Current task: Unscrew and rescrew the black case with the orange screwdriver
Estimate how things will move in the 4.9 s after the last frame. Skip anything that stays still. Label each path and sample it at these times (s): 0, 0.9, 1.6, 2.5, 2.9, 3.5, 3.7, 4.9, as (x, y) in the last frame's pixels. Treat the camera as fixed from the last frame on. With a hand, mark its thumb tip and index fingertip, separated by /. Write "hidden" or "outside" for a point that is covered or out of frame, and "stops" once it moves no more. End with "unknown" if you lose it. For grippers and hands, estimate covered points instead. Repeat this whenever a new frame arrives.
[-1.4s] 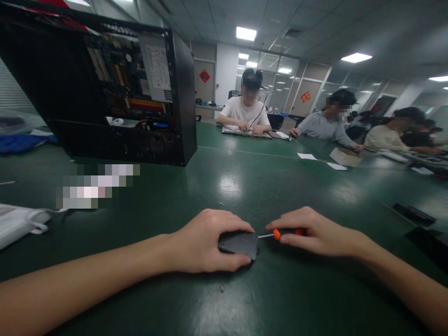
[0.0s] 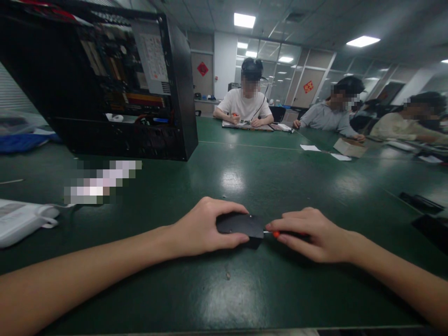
orange and black screwdriver: (276, 234) (273, 231) (270, 231) (257, 230) (276, 208) (265, 207) (274, 207) (274, 207)
black case base with green circuit board: (242, 234) (242, 229) (242, 230) (241, 227) (241, 224) (241, 224) (241, 225) (394, 194)
flat black case lid: (240, 224) (241, 218) (241, 219) (241, 213) (229, 194) (230, 202) stops
left hand: (247, 241)/(249, 219) (239, 235)/(244, 212) (239, 237)/(247, 210) (240, 226)/(244, 204) (231, 188)/(231, 200) (224, 197)/(225, 196) (224, 198)/(225, 198) (223, 194)/(226, 196)
right hand: (284, 240)/(268, 233) (281, 238)/(269, 231) (284, 238)/(271, 231) (270, 239)/(256, 231) (282, 216)/(270, 205) (273, 213)/(265, 205) (257, 245)/(246, 207) (384, 174)/(413, 181)

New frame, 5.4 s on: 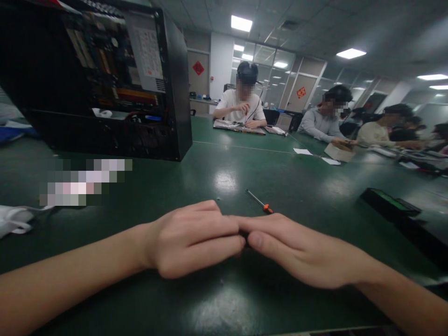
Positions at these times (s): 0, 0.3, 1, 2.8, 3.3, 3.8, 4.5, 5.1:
orange and black screwdriver: (267, 208) (267, 208) (267, 208) (267, 208) (267, 208) (267, 208) (267, 208) (264, 200)
flat black case lid: (244, 237) (289, 172) (387, 194) hidden (395, 205) stops
closed black plastic case: (424, 239) (424, 239) (424, 239) (424, 239) hidden hidden (242, 222) (239, 227)
left hand: (222, 246)/(252, 253) (228, 232)/(249, 224) (226, 228)/(238, 224) (226, 232)/(232, 233) (229, 236)/(233, 236) (232, 231)/(247, 207) (237, 233)/(244, 206) (233, 235)/(242, 216)
right hand: (246, 242)/(214, 232) (299, 179)/(287, 170) (382, 192)/(385, 192) unknown

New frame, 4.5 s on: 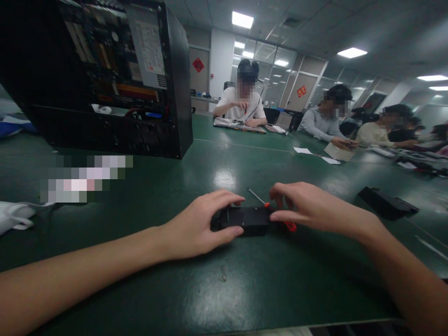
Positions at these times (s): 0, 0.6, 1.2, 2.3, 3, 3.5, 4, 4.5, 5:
orange and black screwdriver: (269, 207) (266, 197) (283, 185) (276, 189) hidden hidden (265, 191) (258, 198) (259, 201)
left hand: (239, 230)/(246, 204) (235, 232)/(244, 214) (250, 233)/(254, 215) (238, 235)/(244, 213) (233, 236)/(239, 211) stops
right hand: (268, 225)/(273, 208) (278, 201)/(275, 198) (297, 175)/(292, 163) (281, 184)/(268, 176) unknown

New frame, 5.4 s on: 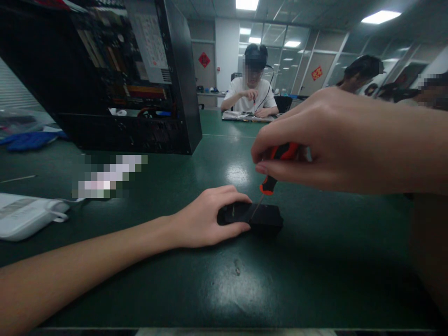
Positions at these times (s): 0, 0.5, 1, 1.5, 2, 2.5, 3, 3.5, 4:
orange and black screwdriver: (268, 186) (268, 181) (272, 181) (276, 180) (279, 181) (264, 189) (265, 191) (261, 205) (261, 196)
right hand: (266, 164)/(267, 178) (260, 159)/(266, 160) (265, 160)/(280, 164) (266, 159)/(280, 162) (270, 160)/(287, 164) (264, 185)/(258, 178) (268, 183)/(246, 180) (274, 201)/(255, 214) (268, 197)/(271, 212)

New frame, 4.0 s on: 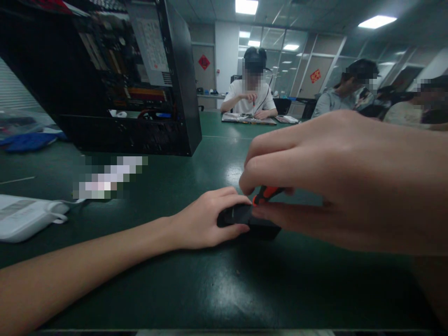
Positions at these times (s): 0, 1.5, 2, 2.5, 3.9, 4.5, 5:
orange and black screwdriver: (260, 198) hidden (274, 191) (330, 208) hidden (327, 225) (326, 229)
closed black plastic case: (249, 219) (250, 219) (250, 219) (248, 232) (249, 232) (249, 232) (246, 227)
left hand: (248, 229)/(253, 208) (248, 230)/(253, 208) (248, 230)/(254, 208) (253, 251)/(265, 218) (264, 256)/(268, 222) (263, 255)/(268, 222) (260, 244)/(265, 218)

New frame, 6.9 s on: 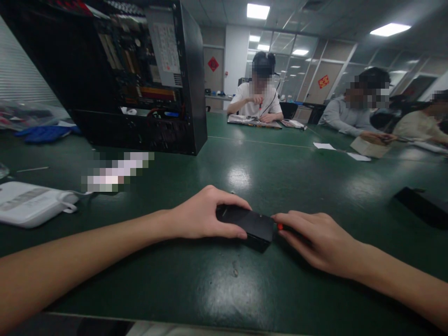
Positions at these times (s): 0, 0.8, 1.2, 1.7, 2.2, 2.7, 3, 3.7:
orange and black screwdriver: (280, 227) (288, 235) (289, 234) (287, 234) (286, 234) (291, 239) (287, 238) (274, 229)
closed black plastic case: (246, 225) (247, 222) (248, 216) (249, 216) (249, 214) stops
left hand: (246, 241)/(252, 214) (238, 233)/(247, 210) (245, 228)/(247, 203) (245, 227)/(248, 204) (244, 226)/(249, 204) (249, 225)/(251, 209) (250, 227)/(253, 210) (250, 229)/(252, 208)
right hand: (285, 233)/(272, 224) (297, 241)/(280, 230) (297, 243)/(288, 236) (294, 243)/(285, 238) (301, 248)/(282, 235) (307, 260)/(287, 242) (299, 254)/(283, 240) (283, 238)/(271, 232)

